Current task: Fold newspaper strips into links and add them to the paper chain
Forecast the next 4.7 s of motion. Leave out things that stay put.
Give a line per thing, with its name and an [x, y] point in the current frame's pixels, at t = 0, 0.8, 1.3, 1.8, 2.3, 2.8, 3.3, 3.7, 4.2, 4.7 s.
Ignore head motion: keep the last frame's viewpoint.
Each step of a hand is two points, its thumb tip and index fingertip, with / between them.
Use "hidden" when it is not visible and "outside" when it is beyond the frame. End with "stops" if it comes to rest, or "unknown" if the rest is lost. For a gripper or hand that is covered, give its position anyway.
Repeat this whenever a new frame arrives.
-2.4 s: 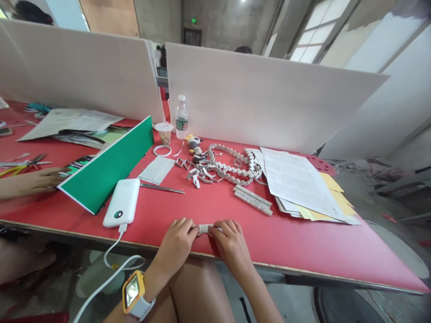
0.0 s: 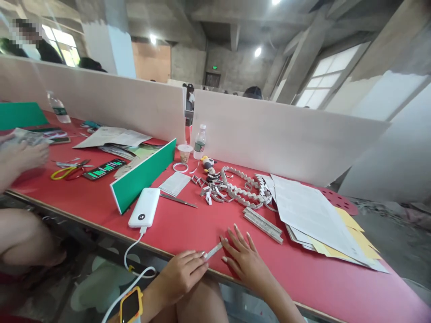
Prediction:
folded newspaper strip: [213, 251] [216, 208] [223, 196] [221, 197] [225, 200] [225, 199] [227, 198] [226, 199] [226, 198] [223, 200]
left hand: [202, 274]/[209, 268] [214, 210]/[222, 206] [222, 200]/[223, 203] [225, 205]/[217, 205] [226, 208]/[223, 207] [227, 205]/[222, 206] [227, 205]/[221, 197] [228, 202]/[221, 206] [226, 201]/[219, 205] [227, 203]/[224, 209]
right hand: [225, 257]/[218, 239] [216, 199]/[213, 196] [224, 196]/[222, 196] [225, 195]/[221, 196] [224, 195]/[228, 200] [228, 192]/[231, 199] [229, 194]/[230, 192] [229, 195]/[233, 192] [229, 194]/[230, 190] [226, 196]/[227, 192]

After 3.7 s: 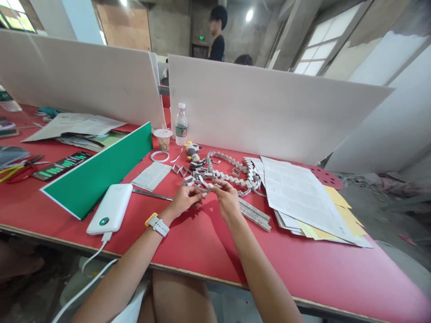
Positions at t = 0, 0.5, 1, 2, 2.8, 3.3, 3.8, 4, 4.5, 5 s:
folded newspaper strip: [207, 190] [207, 189] [204, 192] [202, 186] [190, 189] [194, 190] [198, 199] stops
left hand: [209, 194]/[202, 198] [207, 193]/[200, 197] [208, 195]/[206, 201] [203, 191]/[205, 192] [192, 181]/[195, 180] [196, 182]/[200, 180] [195, 184]/[199, 173] [193, 186]/[202, 177] [194, 182]/[201, 174] [194, 186]/[199, 176]
right hand: [209, 186]/[215, 181] [210, 185]/[211, 180] [206, 187]/[209, 182] [203, 186]/[208, 186] [192, 196]/[196, 191] [195, 190]/[194, 197] [196, 195]/[193, 202] [198, 196]/[195, 203] stops

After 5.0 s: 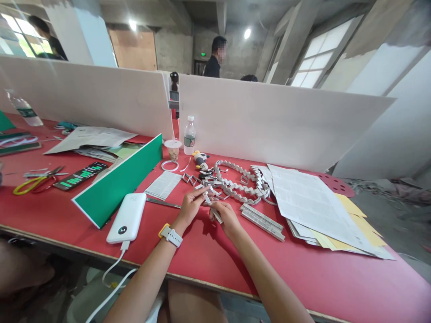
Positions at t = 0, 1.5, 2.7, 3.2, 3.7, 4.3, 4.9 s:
left hand: [207, 195]/[211, 185] [213, 197]/[216, 190] [208, 196]/[213, 192] [210, 195]/[210, 194] [212, 197]/[214, 190] stops
right hand: [211, 203]/[210, 214] [212, 199]/[210, 209] [210, 200]/[208, 208] [209, 202]/[208, 213] [212, 199]/[210, 205] stops

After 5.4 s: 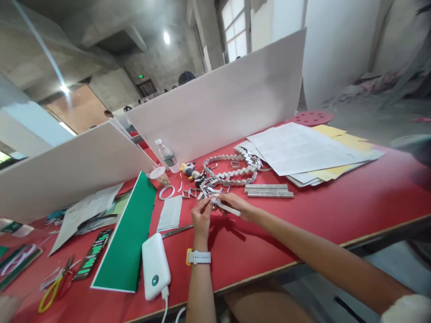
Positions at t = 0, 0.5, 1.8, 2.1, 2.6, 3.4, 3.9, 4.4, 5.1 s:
folded newspaper strip: [226, 207] [221, 210] [222, 211] [221, 210] [220, 211] stops

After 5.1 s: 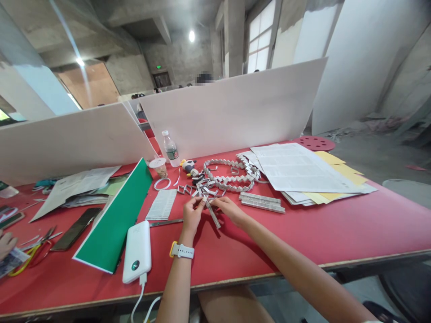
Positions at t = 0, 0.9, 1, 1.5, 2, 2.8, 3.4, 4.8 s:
folded newspaper strip: [213, 214] [217, 214] [217, 213] [214, 213] [207, 205] stops

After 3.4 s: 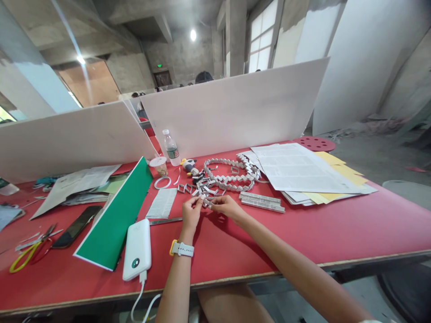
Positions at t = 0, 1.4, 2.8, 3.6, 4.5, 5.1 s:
folded newspaper strip: [207, 203] [208, 203] [215, 197] stops
left hand: [204, 196]/[206, 199] [206, 199]/[207, 201] [205, 198]/[205, 194] [214, 202]/[215, 203] [215, 203]/[213, 205] [215, 204]/[204, 202]
right hand: [208, 208]/[209, 209] [208, 204]/[211, 207] [213, 197]/[215, 199] [213, 195]/[215, 195] stops

